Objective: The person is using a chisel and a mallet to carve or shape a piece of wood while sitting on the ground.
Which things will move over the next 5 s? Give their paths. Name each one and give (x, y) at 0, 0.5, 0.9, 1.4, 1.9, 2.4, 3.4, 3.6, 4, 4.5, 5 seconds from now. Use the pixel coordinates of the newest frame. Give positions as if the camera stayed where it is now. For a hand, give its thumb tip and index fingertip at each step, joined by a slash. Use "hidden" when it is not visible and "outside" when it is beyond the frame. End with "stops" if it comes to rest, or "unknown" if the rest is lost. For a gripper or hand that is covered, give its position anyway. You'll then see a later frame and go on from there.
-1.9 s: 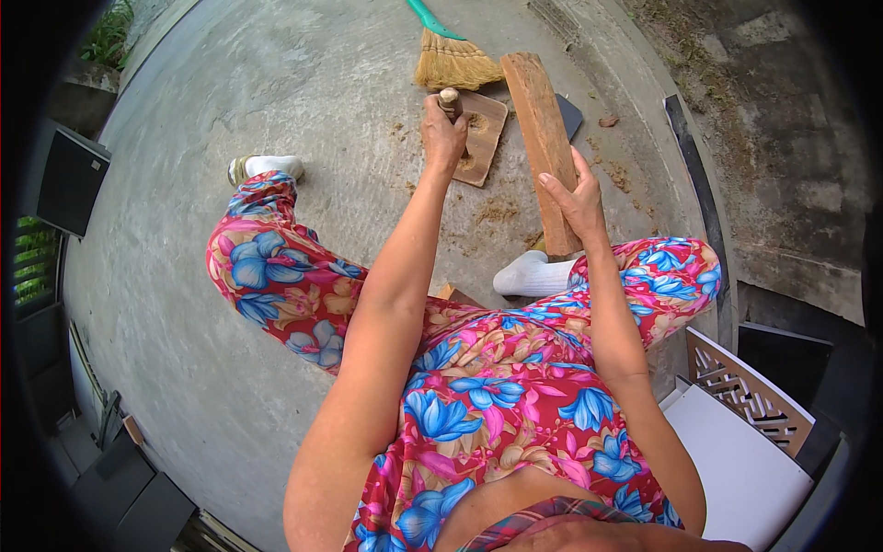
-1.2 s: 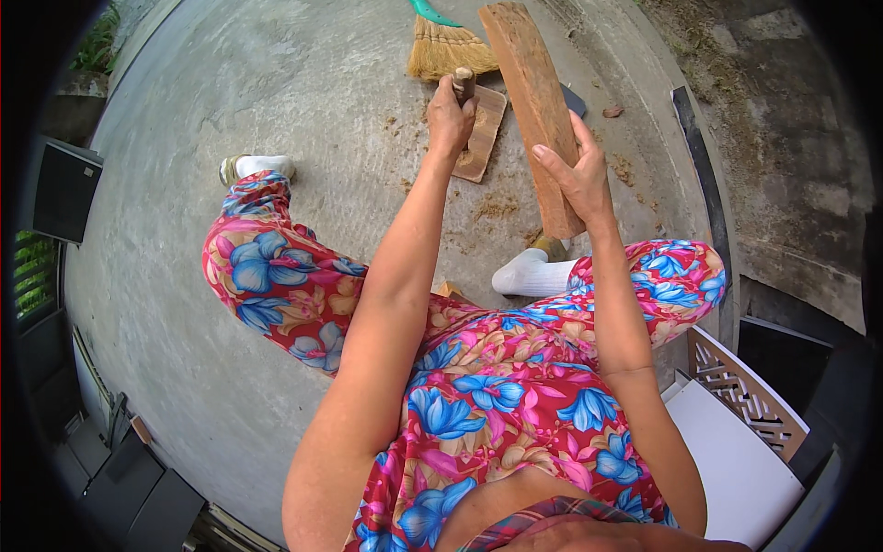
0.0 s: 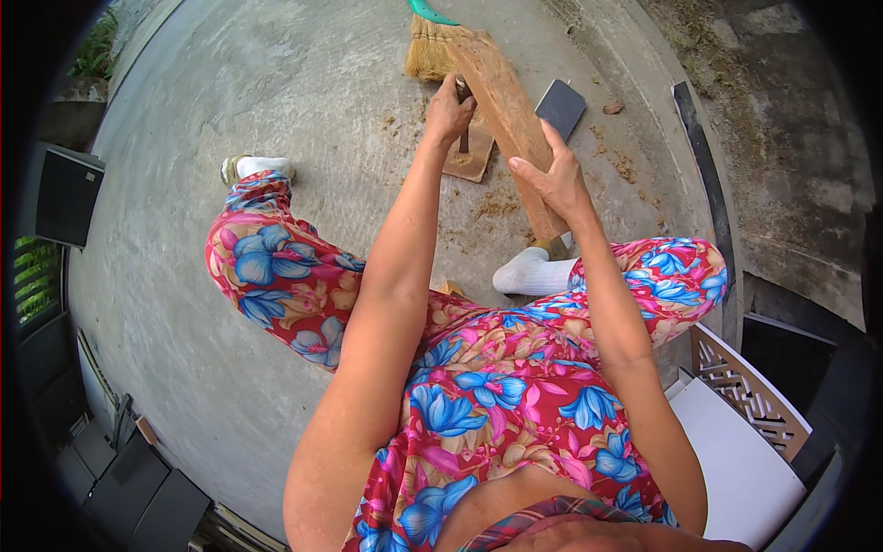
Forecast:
wooden-handled chisel: (464, 110) (464, 107) (463, 109) (468, 115) (476, 114) (480, 116) (468, 113) (464, 103) (455, 106) (448, 109) (438, 115)
long wooden block mallet: (515, 127) (518, 120) (529, 116) (517, 130) (535, 123) (535, 123) (523, 138) (530, 119) (523, 127) (522, 110) (496, 132)
left hand: (477, 98)/(464, 84) (474, 96)/(459, 82) (479, 92)/(459, 82) (488, 98)/(467, 84) (496, 106)/(482, 88) (500, 109)/(486, 87) (484, 111)/(474, 88) (481, 100)/(467, 80) (473, 99)/(454, 85) (463, 95)/(437, 85) (451, 95)/(429, 83)
right hand: (515, 160)/(541, 120) (511, 158)/(539, 116) (524, 155)/(551, 114) (518, 164)/(545, 123) (530, 161)/(558, 121) (528, 162)/(560, 121) (520, 171)/(551, 128) (523, 161)/(557, 116) (516, 164)/(552, 117) (516, 161)/(548, 109) (498, 170)/(525, 118)

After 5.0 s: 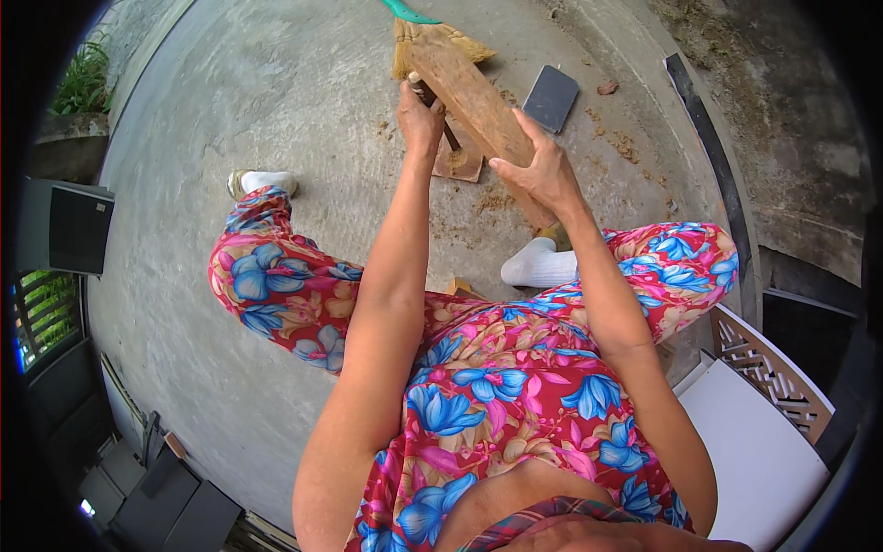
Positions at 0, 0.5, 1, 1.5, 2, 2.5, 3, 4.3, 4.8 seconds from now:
wooden-handled chisel: (437, 115) (439, 116) (439, 121) (438, 124) (431, 129) (429, 134) (427, 140) (450, 126) (450, 125)
long wooden block mallet: (491, 126) (492, 116) (483, 128) (481, 131) (470, 132) (477, 130) (488, 94) (514, 105) (496, 121)
left hand: (448, 93)/(424, 83) (451, 97)/(429, 90) (448, 100)/(429, 94) (441, 103)/(419, 98) (434, 107)/(411, 105) (431, 113)/(409, 113) (423, 122)/(403, 125) (455, 114)/(435, 107) (459, 108)/(439, 94)
right hand: (496, 163)/(520, 108) (496, 159)/(520, 105) (490, 166)/(513, 110) (488, 165)/(509, 109) (483, 168)/(496, 114) (490, 167)/(504, 114) (498, 141)/(509, 80) (533, 146)/(539, 91) (507, 156)/(516, 105)

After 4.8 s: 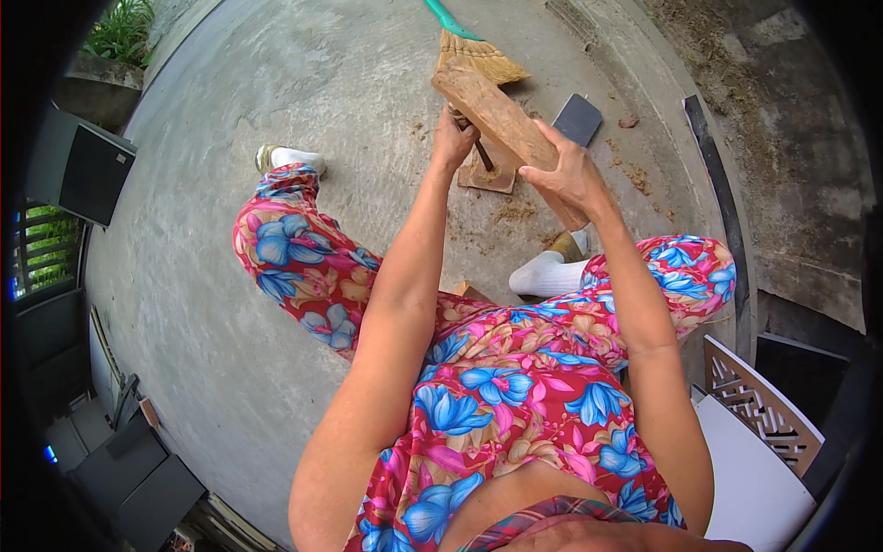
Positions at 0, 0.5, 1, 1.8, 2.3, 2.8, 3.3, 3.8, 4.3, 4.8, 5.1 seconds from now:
wooden-handled chisel: (472, 135) (474, 135) (481, 136) (490, 131) (494, 138) (500, 137) (475, 137) (470, 141) (461, 145) (466, 138) (475, 143)
long wooden block mallet: (517, 137) (519, 126) (520, 135) (537, 112) (539, 131) (547, 129) (542, 127) (515, 122) (499, 136) (527, 107) (526, 114)
left hand: (482, 120)/(465, 105) (485, 120)/(473, 105) (496, 118)/(479, 102) (503, 120)/(486, 105) (519, 126)/(505, 103) (522, 127)/(507, 110) (483, 120)/(466, 113) (476, 129)/(460, 122) (463, 127)/(448, 121) (466, 125)/(450, 124) (477, 132)/(460, 128)
right hand: (524, 171)/(538, 123) (527, 167)/(542, 116) (522, 165)/(542, 118) (538, 153)/(561, 104) (539, 163)/(563, 121) (546, 166)/(569, 121) (544, 166)/(566, 120) (523, 167)/(541, 114) (508, 170)/(516, 117) (532, 145)/(545, 94) (529, 152)/(546, 104)

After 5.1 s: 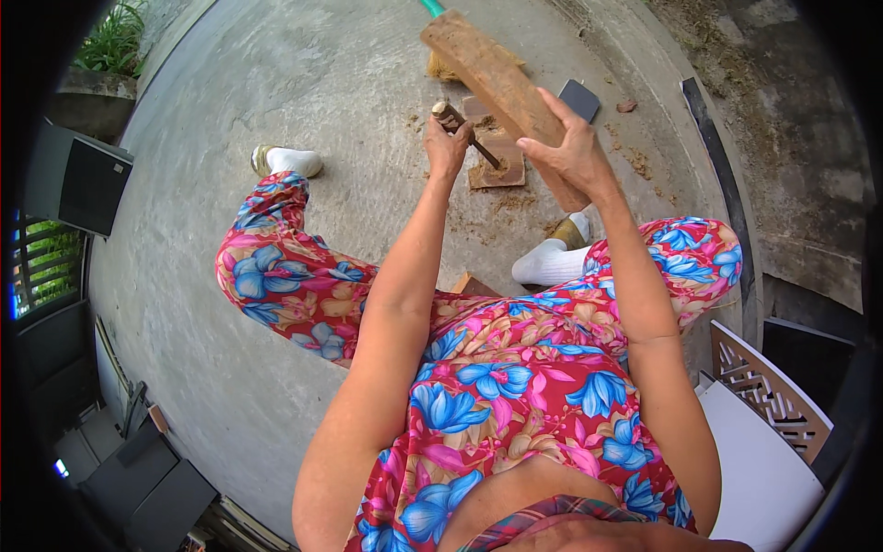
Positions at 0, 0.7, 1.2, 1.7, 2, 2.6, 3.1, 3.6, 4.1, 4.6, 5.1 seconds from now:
wooden-handled chisel: (466, 134) (473, 127) (480, 125) (479, 133) (482, 127) (489, 132) (499, 126) (507, 132) (517, 134) stops
long wooden block mallet: (516, 105) (544, 103) (540, 102) (521, 134) (537, 112) (527, 121) (553, 110) (559, 129) (587, 146) (597, 160) (590, 162)
left hand: (468, 122)/(450, 119) (478, 118)/(470, 107) (485, 114)/(476, 97) (496, 110)/(479, 99) (490, 113)/(479, 99) (508, 111)/(496, 94) (511, 122)/(503, 100) (523, 131)/(519, 109) (533, 134)/(533, 103) (539, 141)/(543, 113) (545, 139)/(539, 113)
right hand: (520, 145)/(537, 92) (545, 141)/(567, 92) (534, 144)/(560, 95) (519, 158)/(542, 112) (535, 148)/(560, 102) (525, 156)/(551, 108) (550, 153)/(575, 102) (556, 167)/(587, 113) (580, 193)/(611, 140) (586, 206)/(619, 158) (575, 201)/(615, 160)

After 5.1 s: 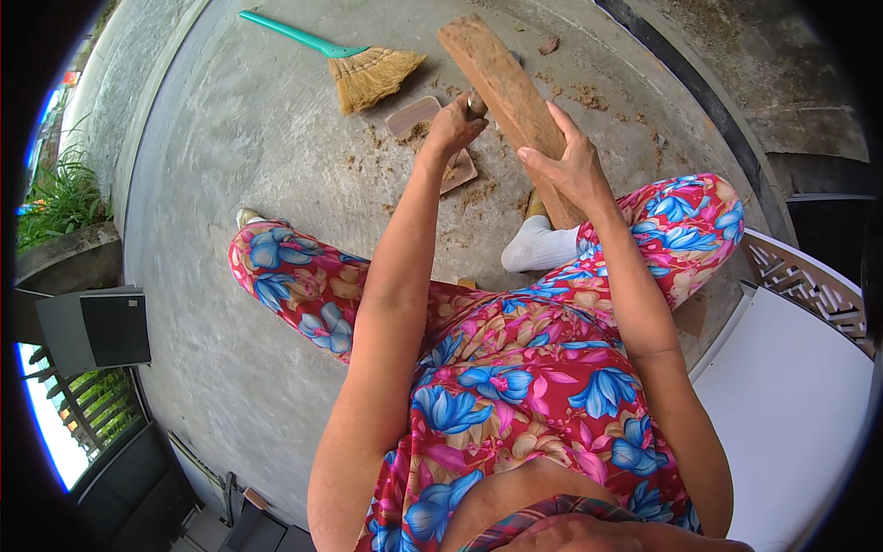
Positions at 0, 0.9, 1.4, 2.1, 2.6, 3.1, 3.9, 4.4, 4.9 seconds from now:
wooden-handled chisel: (468, 124) (451, 127) (459, 116) (451, 125) (440, 125) (452, 118) (431, 119) (414, 118) (408, 124)
long wooden block mallet: (521, 115) (508, 131) (528, 110) (508, 131) (502, 129) (518, 112) (505, 106) (476, 106) (477, 88)
left hand: (489, 121)/(477, 102) (478, 124)/(469, 96) (473, 124)/(464, 94) (473, 128)/(463, 100) (462, 127)/(452, 97) (467, 126)/(454, 102) (454, 116)/(431, 91) (434, 109)/(415, 96) (423, 108)/(400, 105)
right hand: (521, 154)/(548, 103) (511, 168)/(535, 112) (529, 150)/(557, 91) (508, 168)/(535, 110) (505, 166)/(528, 106) (510, 156)/(539, 100) (502, 150)/(531, 88) (483, 156)/(506, 92) (478, 135)/(507, 71)

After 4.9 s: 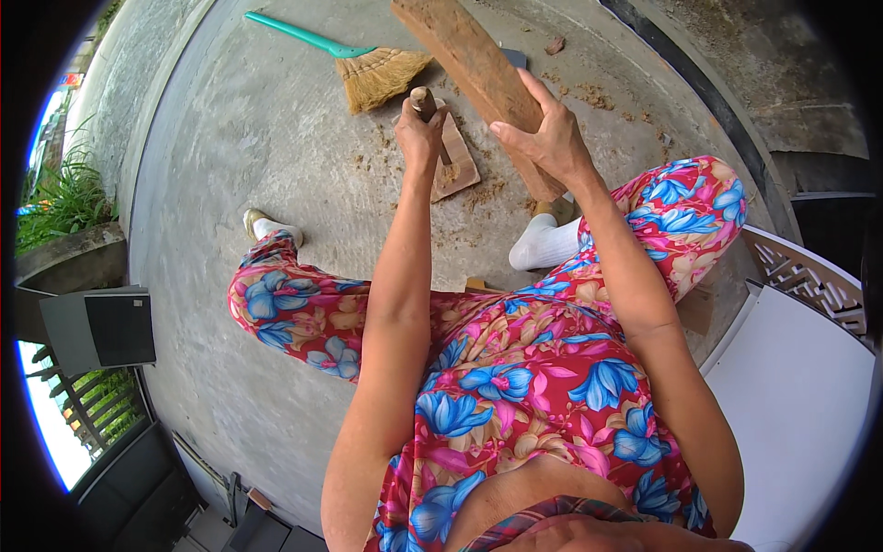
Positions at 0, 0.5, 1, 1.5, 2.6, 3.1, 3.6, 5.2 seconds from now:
wooden-handled chisel: (432, 123) (429, 126) (432, 142) (424, 139) (433, 155) (425, 146) (460, 179) (507, 177)
long wooden block mallet: (493, 88) (475, 111) (473, 135) (460, 123) (464, 141) (498, 133) (503, 138) (562, 128)
left hand: (445, 108)/(424, 105) (438, 106)/(416, 106) (435, 115)/(416, 113) (430, 115)/(409, 113) (440, 130)/(426, 123) (422, 127)/(413, 128) (465, 167)/(457, 166) (524, 178)/(523, 168)
right hand: (493, 131)/(521, 73) (483, 148)/(503, 90) (479, 166)/(493, 113) (472, 160)/(484, 103) (475, 174)/(483, 121) (497, 154)/(517, 111) (502, 159)/(518, 120) (564, 146)/(574, 132)

